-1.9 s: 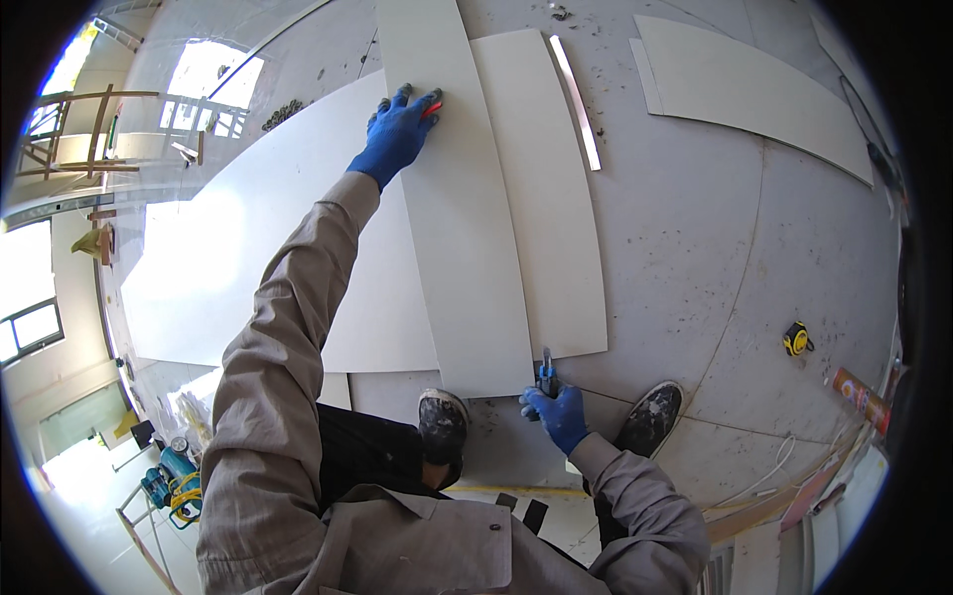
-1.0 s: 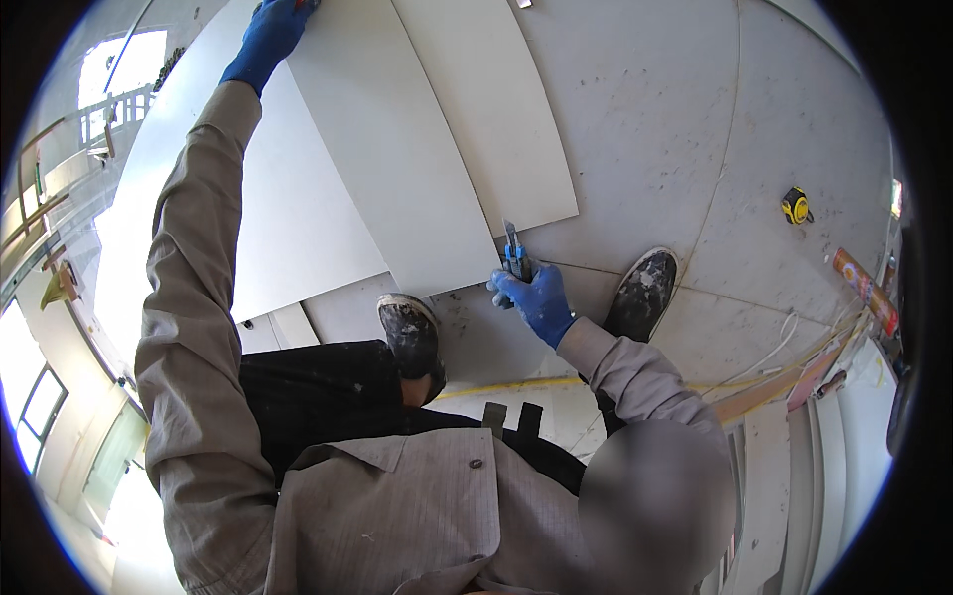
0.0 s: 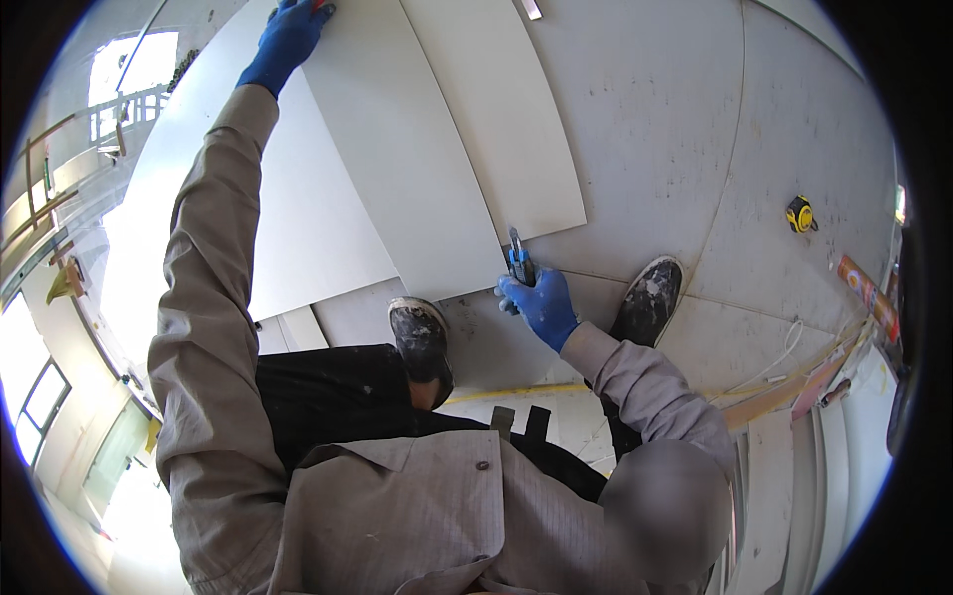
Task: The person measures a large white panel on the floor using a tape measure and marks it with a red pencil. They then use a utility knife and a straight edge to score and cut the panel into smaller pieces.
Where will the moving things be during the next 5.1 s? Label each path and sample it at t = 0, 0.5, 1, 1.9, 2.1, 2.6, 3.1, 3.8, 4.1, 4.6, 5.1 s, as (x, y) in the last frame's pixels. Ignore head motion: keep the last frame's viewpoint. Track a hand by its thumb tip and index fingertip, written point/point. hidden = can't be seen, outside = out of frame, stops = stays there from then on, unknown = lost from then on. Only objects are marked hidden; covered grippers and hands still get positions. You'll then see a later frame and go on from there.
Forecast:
blue utility knife: (520, 260) (521, 260) (520, 257) (554, 168) outside outside outside outside (444, 50) (509, 219) outside
red pencil: (320, 4) (330, 3) outside outside (387, 4) (392, 20) (394, 20) (396, 20) (397, 18) (392, 13) (399, 18)
long white straight-edge strip: (399, 126) (378, 80) (399, 103) (410, 111) (403, 94) (377, 25) (368, 10) (387, 31) (401, 54) (424, 98) (391, 39)
left hand: (326, 7)/outside (332, 12)/outside (336, 6)/outside (375, 5)/outside (374, 12)/outside (373, 23)/outside stops
right hand: (504, 279)/(505, 288) (506, 279)/(504, 286) (505, 279)/(505, 288) (536, 186)/(535, 181) (480, 4)/(476, 18) outside outside outside/(417, 4) (435, 40)/(450, 63) (509, 220)/(511, 230) outside

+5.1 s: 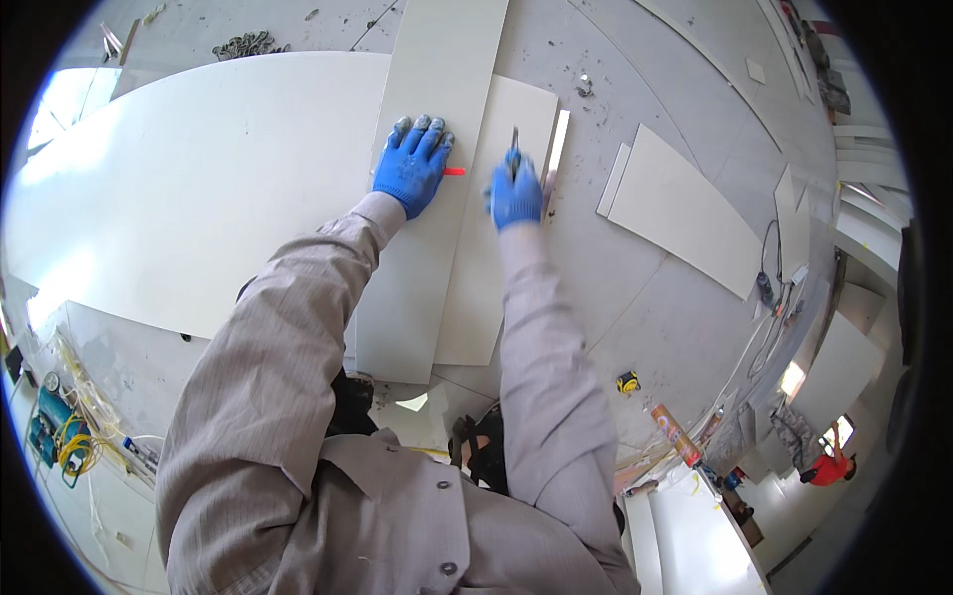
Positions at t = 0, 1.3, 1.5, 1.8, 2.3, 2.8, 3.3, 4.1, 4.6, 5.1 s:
blue utility knife: (514, 155) (456, 265) (447, 319) (435, 426) (436, 358) (459, 350) (723, 384) (555, 368) stops
red pencil: (454, 173) (458, 163) (440, 165) (413, 168) (372, 174) (381, 215) (332, 324) (269, 336) (257, 347) (237, 385)
long white straight-edge strip: (427, 164) (416, 245) (411, 268) (407, 263) (425, 186) (460, 203) (647, 240) stops
large white panel: (246, 186) (246, 186) (246, 186) (246, 186) (246, 186) (246, 186) (246, 186) (264, 191) (277, 203) (253, 203)
left hand: (437, 163)/(447, 138) (438, 154)/(448, 127) (436, 152)/(445, 125) (435, 153)/(443, 127) (363, 184)/(367, 171) (394, 234)/(400, 229) (348, 333)/(360, 331) (291, 323)/(296, 327) (275, 334)/(282, 353) (260, 374)/(269, 392)
right hand: (498, 167)/(496, 172) (449, 278)/(454, 278) (439, 333)/(447, 330) (424, 420)/(426, 414) (431, 346)/(434, 347) (447, 334)/(453, 330) (705, 346)/(709, 346) (518, 258)/(528, 259) (536, 251)/(524, 233) (541, 251)/(530, 230)

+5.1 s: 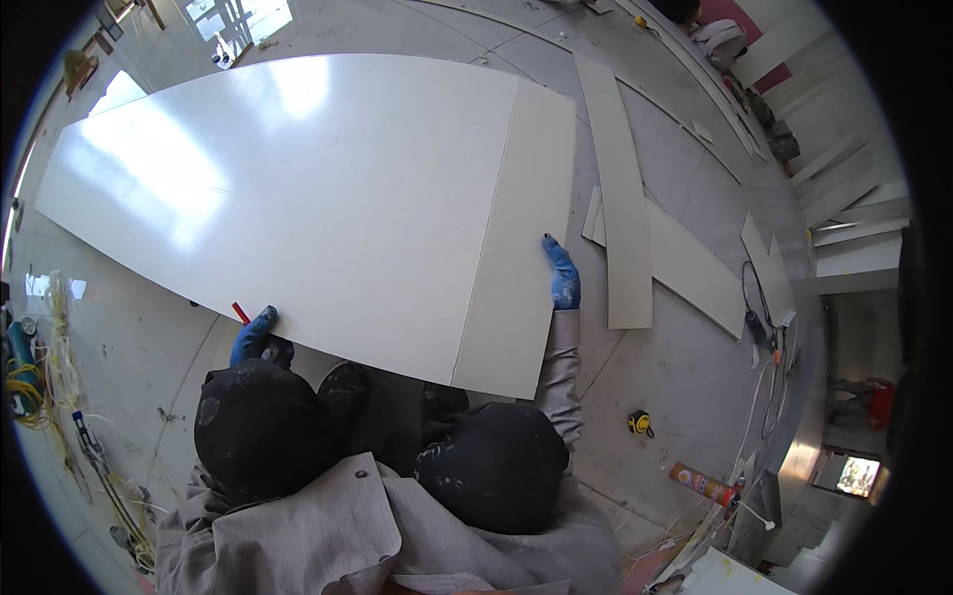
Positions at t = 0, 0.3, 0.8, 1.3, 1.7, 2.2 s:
red pencil: (241, 312) (245, 308) (288, 319) (269, 317) (294, 308) (315, 289)
large white panel: (305, 201) (293, 196) (295, 203) (306, 196) (257, 194) (263, 199)
short white panel strip: (520, 245) (501, 233) (605, 247) (506, 238) (448, 371) (442, 339)
left hand: (268, 312)/(268, 335) (270, 303)/(260, 348) (306, 315)/(294, 344) (293, 315)/(281, 346) (326, 311)/(317, 334) (342, 296)/(336, 314)
right hand: (539, 241)/(529, 231) (514, 240)/(502, 233) (612, 260)/(614, 251) (505, 265)/(514, 254) (454, 291)/(470, 271) (427, 346)/(444, 316)

